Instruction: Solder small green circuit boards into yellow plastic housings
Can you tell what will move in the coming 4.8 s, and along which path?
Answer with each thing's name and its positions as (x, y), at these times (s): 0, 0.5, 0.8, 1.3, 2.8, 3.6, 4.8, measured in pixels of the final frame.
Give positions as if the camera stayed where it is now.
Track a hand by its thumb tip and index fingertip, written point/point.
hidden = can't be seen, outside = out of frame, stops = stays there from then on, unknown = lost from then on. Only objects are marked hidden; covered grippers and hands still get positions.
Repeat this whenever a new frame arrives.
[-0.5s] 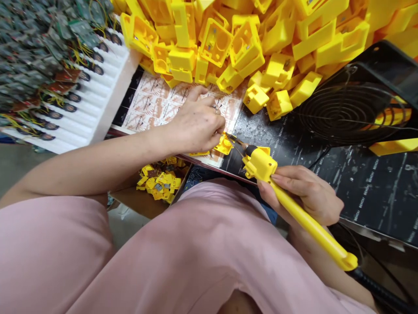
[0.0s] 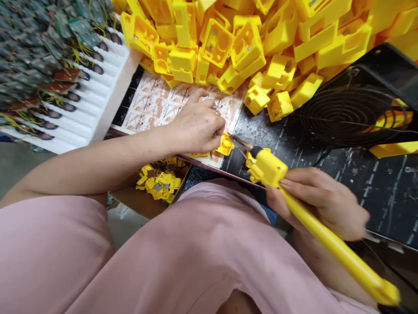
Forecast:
yellow soldering gun: (286, 165) (319, 162) (297, 145) (297, 145) (263, 140) (263, 140) hidden
yellow plastic housing: (225, 145) (223, 143) (214, 144) hidden hidden hidden hidden
yellow plastic housing: (258, 158) (258, 158) (258, 159) (255, 154) (245, 161) (246, 159) (250, 165)
green circuit board with wires: hidden hidden hidden hidden outside outside (198, 136)
left hand: (217, 133)/(213, 139) (215, 128)/(227, 109) (209, 157)/(223, 147) (262, 107)/(266, 82) (115, 55)/(122, 57) outside (202, 137)/(200, 130)

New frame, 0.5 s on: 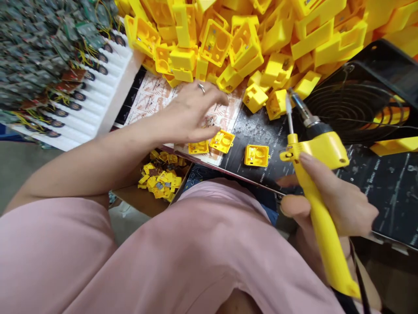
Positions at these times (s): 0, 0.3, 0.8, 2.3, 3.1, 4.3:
yellow soldering gun: (313, 157) (294, 142) (294, 143) (260, 138) (261, 138) hidden
yellow plastic housing: (222, 141) (213, 142) hidden hidden hidden hidden
yellow plastic housing: (257, 156) (255, 156) (253, 152) (243, 159) (244, 156) (248, 162)
green circuit board with wires: hidden hidden hidden outside (104, 3) (198, 135)
left hand: (214, 126)/(225, 108) (208, 155)/(222, 145) (260, 106)/(264, 81) (118, 56)/(125, 58) outside (202, 135)/(200, 129)
right hand: (280, 192)/(304, 154) (252, 166)/(262, 155) (252, 160)/(263, 146) (235, 156)/(236, 139) (234, 155)/(235, 137) unknown

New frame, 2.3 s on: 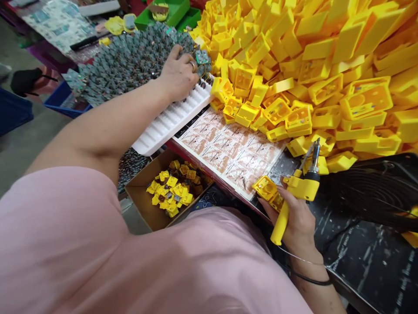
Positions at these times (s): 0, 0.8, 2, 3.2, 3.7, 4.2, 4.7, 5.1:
yellow soldering gun: (299, 189) (300, 189) hidden (354, 252) (317, 241) (296, 234) (318, 242) (323, 235)
yellow plastic housing: (277, 201) (279, 200) (285, 207) stops
green circuit board with wires: (202, 61) (208, 68) (234, 165) (247, 179) hidden hidden hidden (246, 182)
left hand: (200, 96)/(203, 97) (207, 60)/(202, 53) (239, 167)/(236, 161) (249, 183)/(249, 184) (248, 183)/(245, 182) (246, 183)/(242, 183) (248, 183)/(243, 184) (251, 181)/(247, 182)

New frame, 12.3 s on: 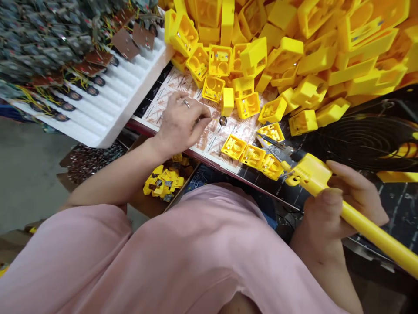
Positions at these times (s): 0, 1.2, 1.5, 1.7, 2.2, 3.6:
yellow soldering gun: (311, 174) (272, 180) (263, 180) (288, 182) (284, 176) (290, 183)
left hand: (207, 120)/(208, 123) (220, 144)/(218, 147) stops
right hand: (332, 191)/(338, 163) (267, 191)/(280, 199) (262, 191)/(272, 201) (281, 195)/(284, 200) (276, 186)/(293, 174) (284, 192)/(290, 200)

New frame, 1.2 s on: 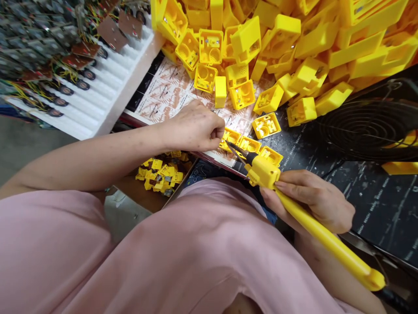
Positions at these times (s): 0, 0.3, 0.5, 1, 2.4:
yellow soldering gun: (265, 173) (255, 172) (281, 174) (276, 168) (281, 174)
right hand: (260, 183)/(272, 191) (254, 183)/(262, 194) (273, 187)/(277, 192) (269, 179)/(284, 165) (275, 184)/(281, 192)

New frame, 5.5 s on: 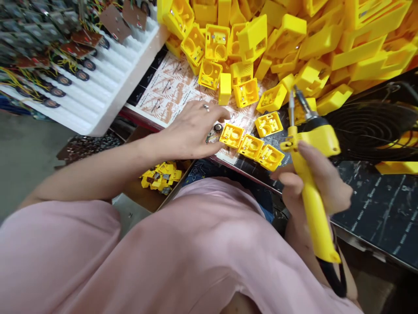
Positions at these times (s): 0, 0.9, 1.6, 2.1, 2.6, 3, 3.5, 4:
yellow soldering gun: (312, 147) hidden (264, 165) (286, 161) (285, 159) (323, 143) (369, 161) (345, 158)
yellow plastic housing: (231, 135) (231, 135) (229, 141) stops
green circuit board with wires: (213, 135) (212, 132) hidden hidden (199, 133) (199, 133) hidden hidden
green circuit board with wires: hidden hidden hidden outside outside (225, 66) (321, 150) (283, 119)
left hand: (219, 139)/(223, 124) (217, 133)/(216, 136) (220, 131)/(218, 133) (221, 132)/(218, 133) outside (228, 63)/(228, 59) (279, 143)/(278, 132) (280, 127)/(273, 137)

